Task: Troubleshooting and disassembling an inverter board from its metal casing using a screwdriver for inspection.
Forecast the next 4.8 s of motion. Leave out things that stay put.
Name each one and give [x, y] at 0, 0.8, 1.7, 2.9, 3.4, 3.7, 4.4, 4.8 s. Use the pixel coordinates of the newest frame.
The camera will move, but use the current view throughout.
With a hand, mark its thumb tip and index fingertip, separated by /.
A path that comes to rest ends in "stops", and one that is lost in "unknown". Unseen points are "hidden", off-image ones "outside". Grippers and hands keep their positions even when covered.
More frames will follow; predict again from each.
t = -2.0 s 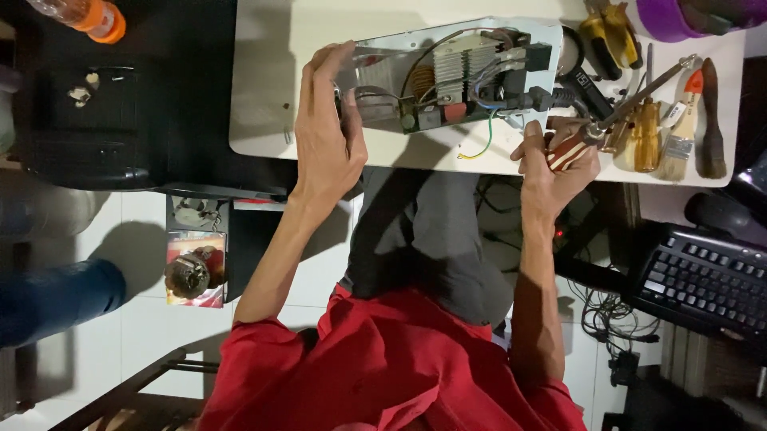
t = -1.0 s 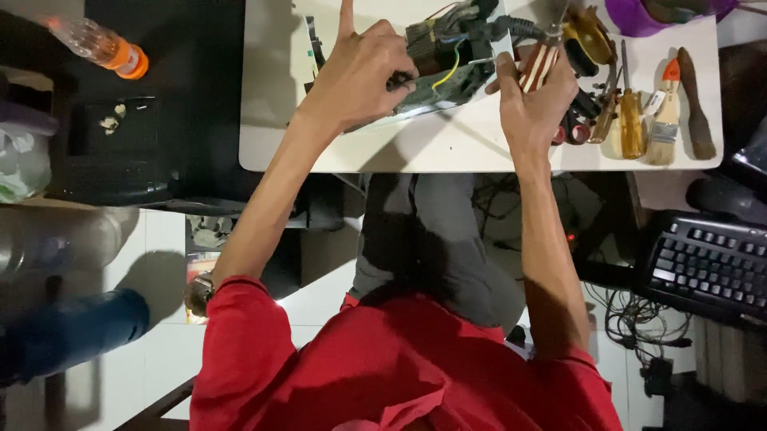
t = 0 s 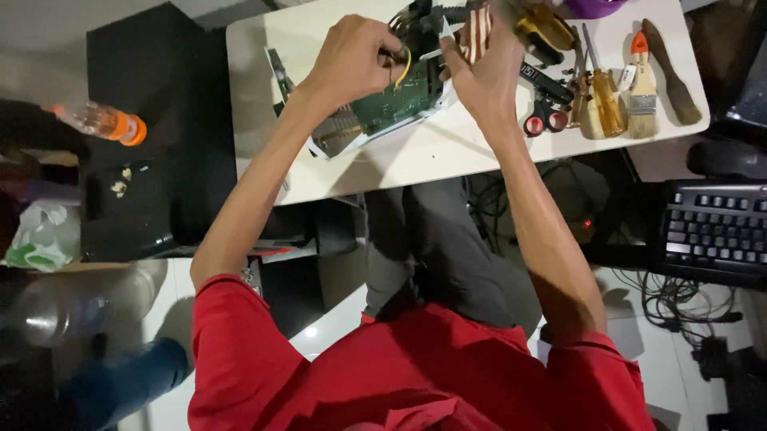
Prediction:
screwdriver with red-and-white striped handle: [479, 17] [478, 49] hidden [461, 171] [462, 167] [463, 165] [461, 153] [454, 154]
left hand: [392, 66]/[393, 56] [396, 71]/[398, 66] [399, 72]/[396, 68] [396, 84]/[388, 75] stops

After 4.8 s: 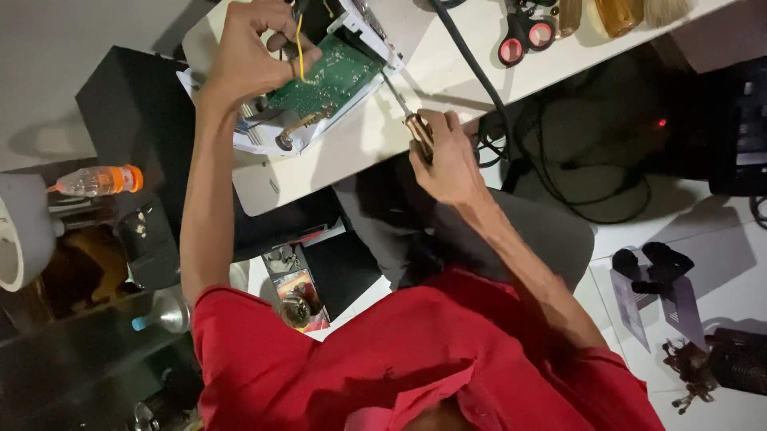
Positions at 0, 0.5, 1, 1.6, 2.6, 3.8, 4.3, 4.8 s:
left hand: [317, 57]/[303, 54] [316, 72]/[312, 64] [315, 72]/[313, 67] [317, 72]/[314, 65] [322, 52]/[301, 40] [314, 52]/[324, 35] [320, 40]/[302, 35] [322, 46]/[313, 38]
right hand: [418, 148]/[420, 112] [414, 166]/[418, 125] [415, 163]/[417, 124] [422, 148]/[424, 119] [416, 143]/[424, 121] [409, 132]/[418, 115] [407, 126]/[423, 116] [417, 132]/[421, 113]

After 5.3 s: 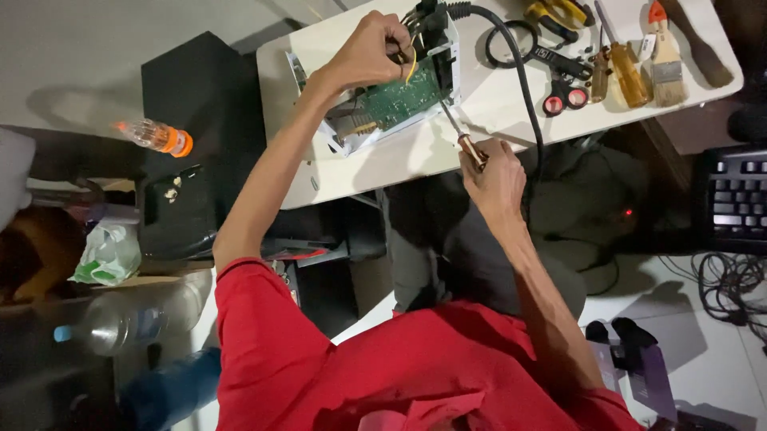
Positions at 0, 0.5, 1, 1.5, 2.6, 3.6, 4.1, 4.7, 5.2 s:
right hand: [466, 157]/[478, 152] [462, 161]/[473, 153] [461, 162]/[475, 154] [461, 164]/[470, 152] [455, 165]/[470, 142] [458, 149]/[463, 145] [461, 145]/[461, 152] [458, 154]/[465, 156] [463, 154]/[476, 150]

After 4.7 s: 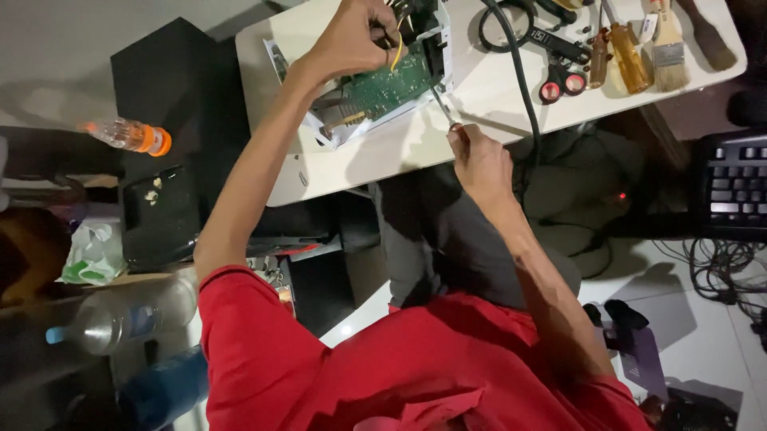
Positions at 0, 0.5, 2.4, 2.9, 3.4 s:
inverter with green board in metal casing: [372, 74] [368, 67] hidden hidden [367, 59]
screwdriver with red-and-white striped handle: [453, 125] [454, 116] [452, 118] [450, 124] [440, 107]
right hand: [452, 136]/[459, 138] [457, 135]/[470, 132] [454, 130]/[451, 104] [453, 119]/[446, 110] [442, 132]/[441, 98]

